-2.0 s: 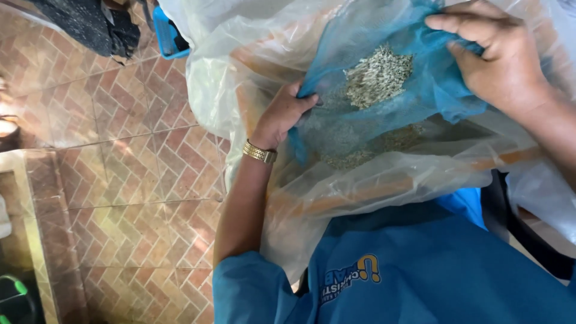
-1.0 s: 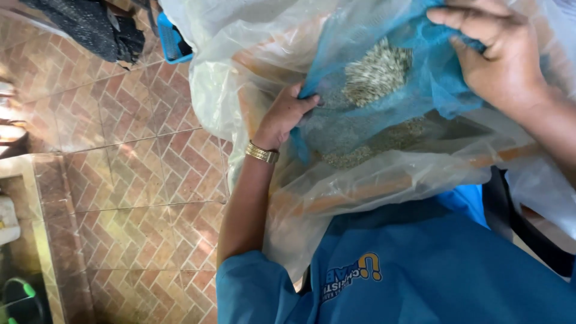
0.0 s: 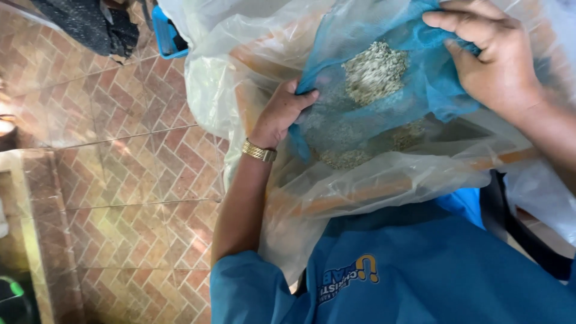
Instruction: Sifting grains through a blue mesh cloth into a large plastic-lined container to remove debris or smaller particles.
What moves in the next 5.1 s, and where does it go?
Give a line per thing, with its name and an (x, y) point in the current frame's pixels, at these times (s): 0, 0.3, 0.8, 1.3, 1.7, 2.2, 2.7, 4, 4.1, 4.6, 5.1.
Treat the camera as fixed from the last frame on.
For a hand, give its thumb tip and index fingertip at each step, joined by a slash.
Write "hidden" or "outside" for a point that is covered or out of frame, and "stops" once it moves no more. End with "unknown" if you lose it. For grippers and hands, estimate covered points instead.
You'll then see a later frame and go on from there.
blue mesh cloth: (374, 74) (371, 80) (376, 78) (372, 78) (373, 78) (369, 84) (374, 77) (368, 82) (369, 84) (371, 79) (370, 79)
pile of pale grains: (375, 73) (370, 78) (375, 78) (370, 80) (372, 79) (365, 88) (372, 80) (366, 86) (366, 88) (370, 85) (369, 80)
left hand: (320, 92)/(325, 85) (318, 89)/(320, 85) (319, 92)/(323, 85) (321, 92)/(327, 83) (323, 98)/(320, 98) (320, 100)/(318, 99) (319, 99)/(320, 97) (319, 100)/(317, 100) (320, 99)/(319, 97) stops
right hand: (441, 42)/(423, 25) (436, 49)/(419, 32) (438, 50)/(421, 29) (435, 52)/(416, 35) (434, 53)/(416, 37) (432, 55)/(410, 40) (436, 48)/(420, 29) (428, 61)/(406, 44) (430, 58)/(407, 42) (436, 56)/(413, 39) (435, 59)/(414, 41)

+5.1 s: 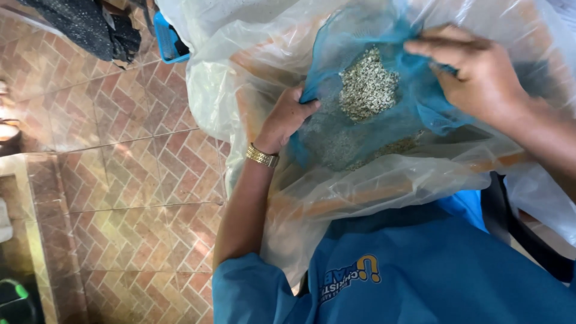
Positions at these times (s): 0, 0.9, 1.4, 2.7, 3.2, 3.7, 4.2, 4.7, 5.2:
blue mesh cloth: (370, 86) (366, 94) (368, 90) (369, 88) (364, 92) (366, 87) (359, 91) (362, 89) (365, 84)
left hand: (322, 104)/(322, 100) (320, 106)/(316, 105) (321, 104)/(318, 103) (321, 88)/(328, 76) (319, 92)/(324, 83) (317, 88)/(320, 84) (313, 88)/(318, 79) (315, 86)/(313, 88) (318, 88)/(320, 81)
right hand: (433, 65)/(412, 48) (430, 70)/(408, 53) (430, 66)/(408, 49) (423, 76)/(401, 58) (424, 81)/(401, 63) (422, 78)/(399, 62) (422, 79)/(400, 61) (424, 79)/(401, 60) (428, 76)/(405, 56)

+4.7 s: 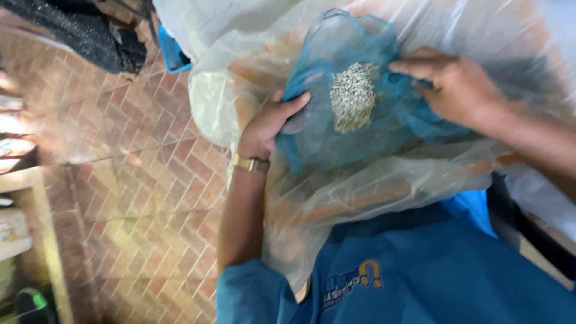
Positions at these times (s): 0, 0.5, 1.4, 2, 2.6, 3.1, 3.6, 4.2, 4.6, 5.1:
blue mesh cloth: (354, 95) (357, 89) (354, 100) (369, 93) (369, 85) (364, 90) stops
pile of pale grains: (353, 96) (356, 89) (354, 102) (366, 92) (364, 91) (358, 92) (359, 101) (357, 95) (355, 92) (357, 98)
left hand: (307, 93)/(306, 95) (311, 95)/(313, 87) (311, 95)/(314, 89) (327, 113)/(312, 117) (323, 105)/(324, 104) (319, 105)/(322, 99) (317, 104)/(321, 98) (317, 106)/(317, 104) stops
right hand: (416, 82)/(392, 64) (419, 78)/(395, 60) (416, 80)/(393, 64) (423, 63)/(407, 41) (426, 60)/(407, 40) (421, 69)/(401, 51) (425, 66)/(398, 52) (421, 67)/(399, 51) (421, 66)/(403, 47) (422, 65)/(403, 46)

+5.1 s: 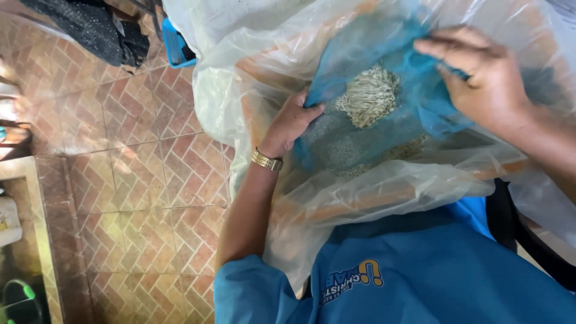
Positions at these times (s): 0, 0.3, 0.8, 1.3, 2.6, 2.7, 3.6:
right hand: (437, 64)/(420, 44) (437, 61)/(418, 45) (437, 63)/(418, 45) (446, 60)/(429, 38) (444, 57)/(430, 36) (441, 61)/(428, 40) (442, 61)/(424, 41)

